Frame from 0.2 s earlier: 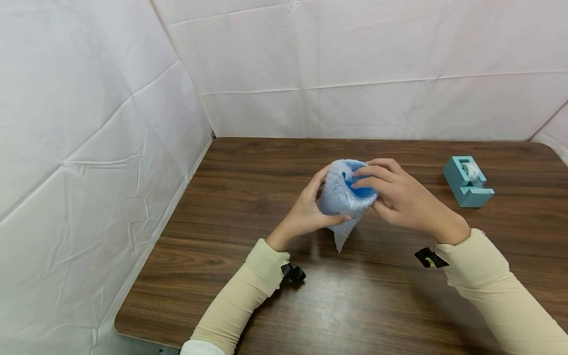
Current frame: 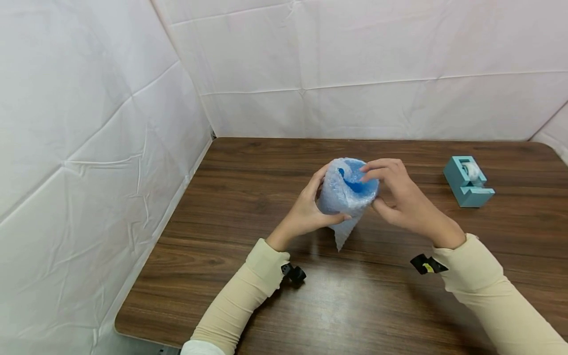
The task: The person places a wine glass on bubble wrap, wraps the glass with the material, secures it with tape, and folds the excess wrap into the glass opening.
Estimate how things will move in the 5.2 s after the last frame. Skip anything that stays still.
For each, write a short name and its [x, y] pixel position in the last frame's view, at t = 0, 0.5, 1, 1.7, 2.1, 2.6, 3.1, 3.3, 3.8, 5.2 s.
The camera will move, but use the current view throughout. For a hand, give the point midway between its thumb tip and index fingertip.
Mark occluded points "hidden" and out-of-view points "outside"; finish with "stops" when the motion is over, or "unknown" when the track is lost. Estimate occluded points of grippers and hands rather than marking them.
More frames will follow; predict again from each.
left hand: [341, 190] [341, 188] [341, 189] [339, 189] [330, 182] [342, 199] [337, 205] [338, 205] [343, 206] [338, 186]
right hand: [367, 187] [364, 181] [357, 184] [355, 185] [356, 184] [354, 184] [354, 186] [354, 186] [354, 185] [358, 183]

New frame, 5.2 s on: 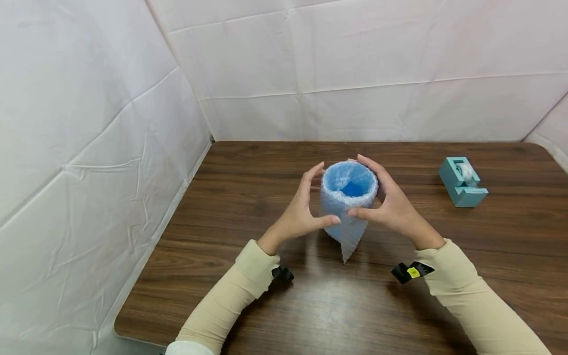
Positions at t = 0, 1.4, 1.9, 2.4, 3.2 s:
blue wine glass in bubble wrap: [347, 204] [342, 182] [341, 170] [342, 163] [343, 160]
left hand: [333, 187] [332, 175] [333, 161] [333, 154] [334, 152]
right hand: [353, 184] [357, 167] [354, 156] [355, 147] unknown

